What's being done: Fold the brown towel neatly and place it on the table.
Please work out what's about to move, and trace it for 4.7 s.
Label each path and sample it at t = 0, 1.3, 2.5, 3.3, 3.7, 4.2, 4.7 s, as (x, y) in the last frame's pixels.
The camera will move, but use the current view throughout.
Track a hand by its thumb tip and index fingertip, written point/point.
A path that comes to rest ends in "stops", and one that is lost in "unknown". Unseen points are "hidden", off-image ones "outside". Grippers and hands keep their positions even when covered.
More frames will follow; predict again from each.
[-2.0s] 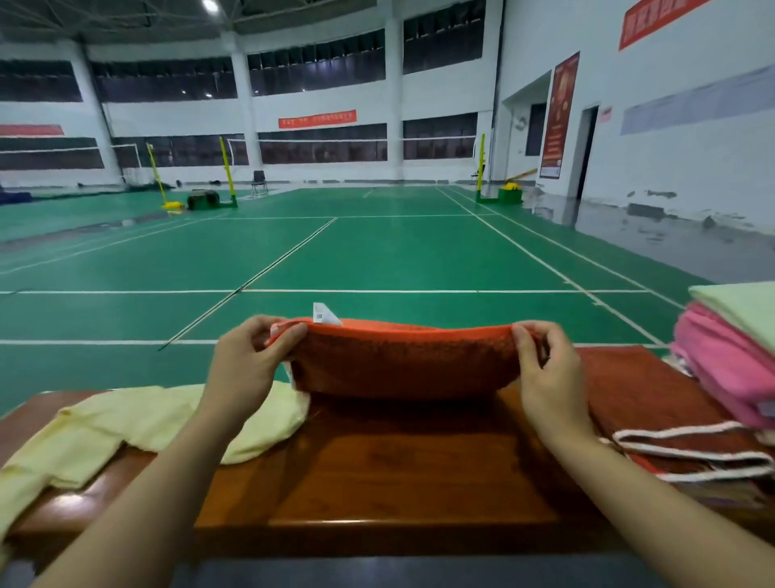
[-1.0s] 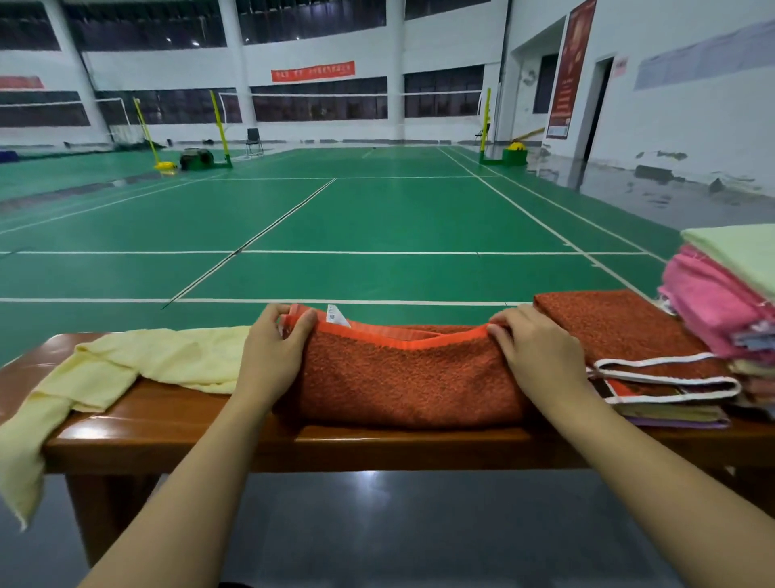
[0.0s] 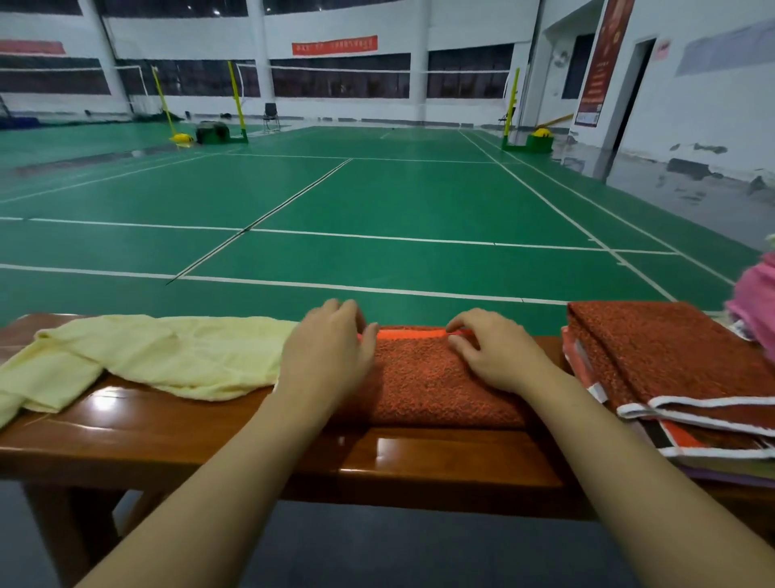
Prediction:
brown towel with orange stripe: (414, 377) (440, 433) (439, 413) (444, 401) (447, 385) (664, 307) (715, 353)
left hand: (376, 325)/(358, 331) (396, 349)/(364, 355) (393, 338)/(368, 319) (379, 333)/(345, 343) (413, 344)/(381, 353) (567, 285)/(529, 280) (660, 326)/(637, 294)
right hand: (451, 336)/(448, 330) (448, 372)/(475, 392) (453, 349)/(476, 322) (470, 349)/(496, 338) (456, 340)/(481, 339) (671, 272)/(650, 264) (667, 315)/(666, 301)

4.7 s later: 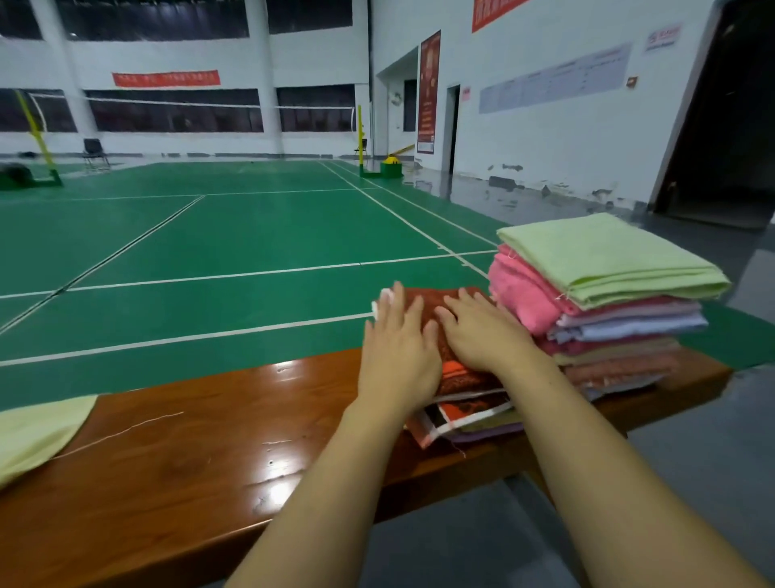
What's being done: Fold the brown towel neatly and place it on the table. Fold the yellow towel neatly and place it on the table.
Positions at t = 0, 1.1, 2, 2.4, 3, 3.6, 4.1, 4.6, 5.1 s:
brown towel with orange stripe: (438, 333) (314, 365) stops
yellow towel: (34, 434) outside outside (31, 475) (111, 542) (132, 499) (108, 517) (107, 518) (111, 504)
left hand: (430, 317)/(416, 293) (1, 465)/outside (63, 427)/(59, 414) (33, 434)/outside (124, 415)/(103, 425) (79, 408)/(96, 426) outside/(22, 435) outside outside
right hand: (440, 306)/(445, 294) (98, 403)/(125, 411) (287, 349)/(285, 350) (278, 356)/(294, 345) (291, 342)/(298, 330) (286, 319)/(290, 308) (275, 335)/(288, 318) (238, 359)/(272, 406) (235, 320)/(252, 335)

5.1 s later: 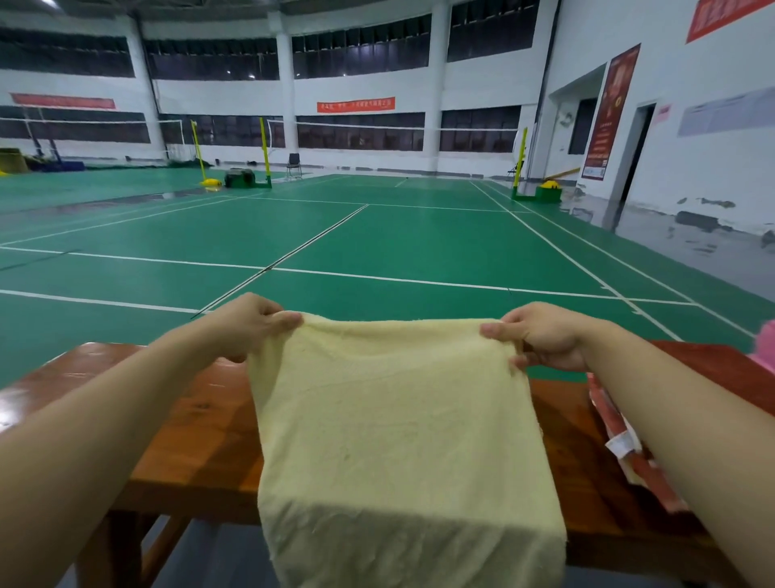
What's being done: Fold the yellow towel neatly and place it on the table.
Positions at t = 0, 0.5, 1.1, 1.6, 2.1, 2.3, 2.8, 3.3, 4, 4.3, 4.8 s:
yellow towel: (406, 455) (412, 417) (420, 363) (425, 390) (419, 471) (420, 491) (419, 493) (416, 482) (404, 470) (399, 468) (428, 456)
left hand: (302, 314)/(288, 340) (316, 251)/(329, 264) (364, 200)/(370, 212) (358, 227)/(361, 243) (314, 345)/(322, 358) (294, 341)/(308, 352) (318, 393)/(303, 427) (354, 383)/(322, 369) (453, 382)/(448, 352) (409, 403)/(364, 377) (443, 408)/(440, 371)
right hand: (480, 331)/(487, 347) (480, 282)/(481, 287) (497, 213)/(503, 223) (544, 218)/(530, 248) (580, 347)/(565, 403) (648, 342)/(605, 407) (567, 405)/(575, 478) (462, 416)/(454, 398) (465, 430)/(489, 403) (443, 392)/(427, 377) (466, 413)/(474, 386)

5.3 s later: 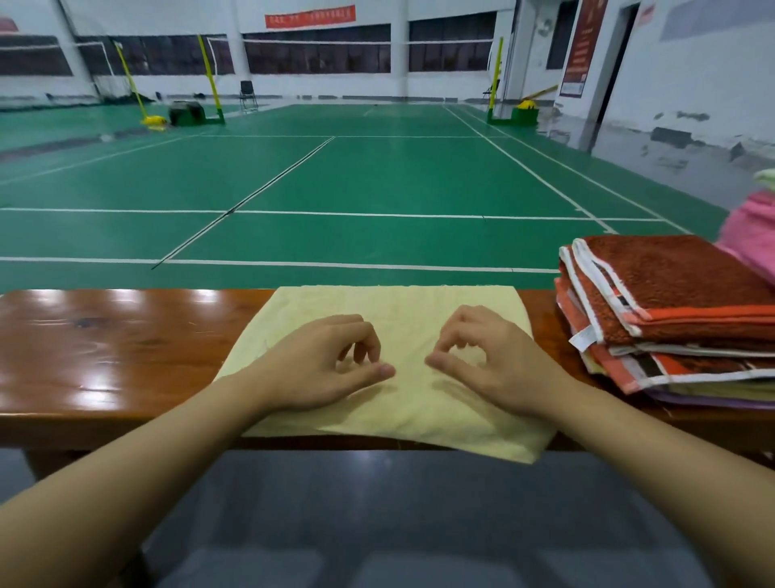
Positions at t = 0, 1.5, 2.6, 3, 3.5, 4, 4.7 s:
yellow towel: (394, 364) (388, 374) (404, 347) (405, 334) (401, 339) (415, 347) (420, 374)
left hand: (394, 370)/(376, 365) (257, 409)/(259, 397) (300, 276)/(296, 287) (320, 282)/(304, 296) (376, 277)/(349, 274) (396, 322)/(372, 302) (399, 312)/(359, 291)
right hand: (427, 358)/(436, 361) (508, 430)/(518, 415) (521, 269)/(542, 284) (504, 270)/(523, 281) (429, 298)/(429, 293) (438, 326)/(443, 302) (411, 339)/(396, 308)

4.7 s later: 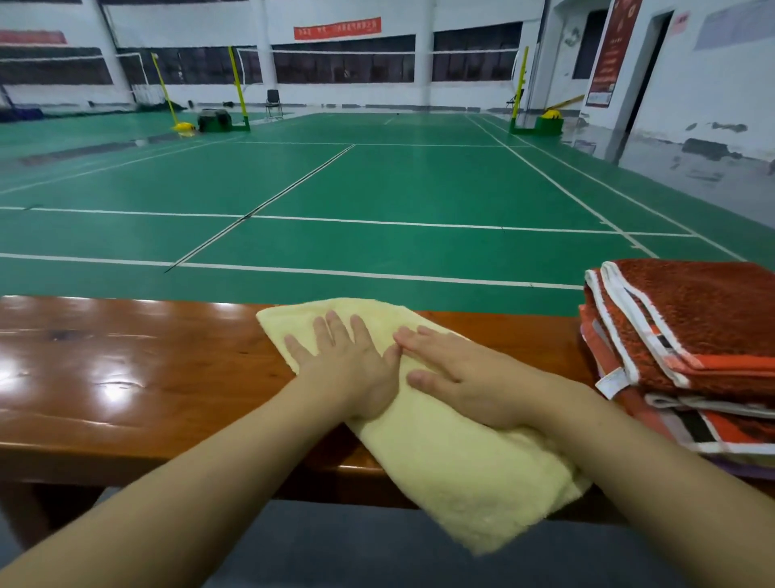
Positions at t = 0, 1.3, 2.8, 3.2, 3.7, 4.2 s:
yellow towel: (418, 412) (427, 409) (417, 400) (505, 302) (679, 319) (682, 340)
left hand: (397, 339)/(355, 311) (375, 332)/(357, 335) (393, 353)/(347, 385) (486, 223)/(460, 237) (701, 251)/(666, 232) outside/(758, 220)
right hand: (406, 373)/(393, 334) (463, 358)/(485, 389) (444, 382)/(485, 361) (566, 253)/(586, 242) (730, 263)/(717, 259) outside

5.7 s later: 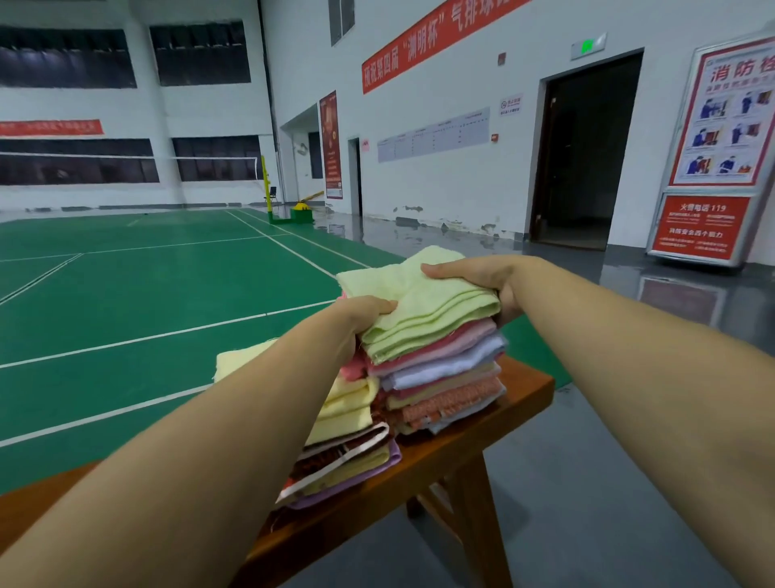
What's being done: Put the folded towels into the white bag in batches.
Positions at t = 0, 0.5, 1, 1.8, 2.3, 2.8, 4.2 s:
stack of green, pink and lavender towels: (421, 313) (388, 209) (599, 242) outside outside outside outside
left hand: (398, 306)/(390, 330) (373, 220)/(409, 273) (468, 232)/(512, 262) outside outside outside outside
right hand: (419, 279)/(431, 307) (411, 191)/(399, 229) (590, 198)/(547, 224) outside outside outside outside

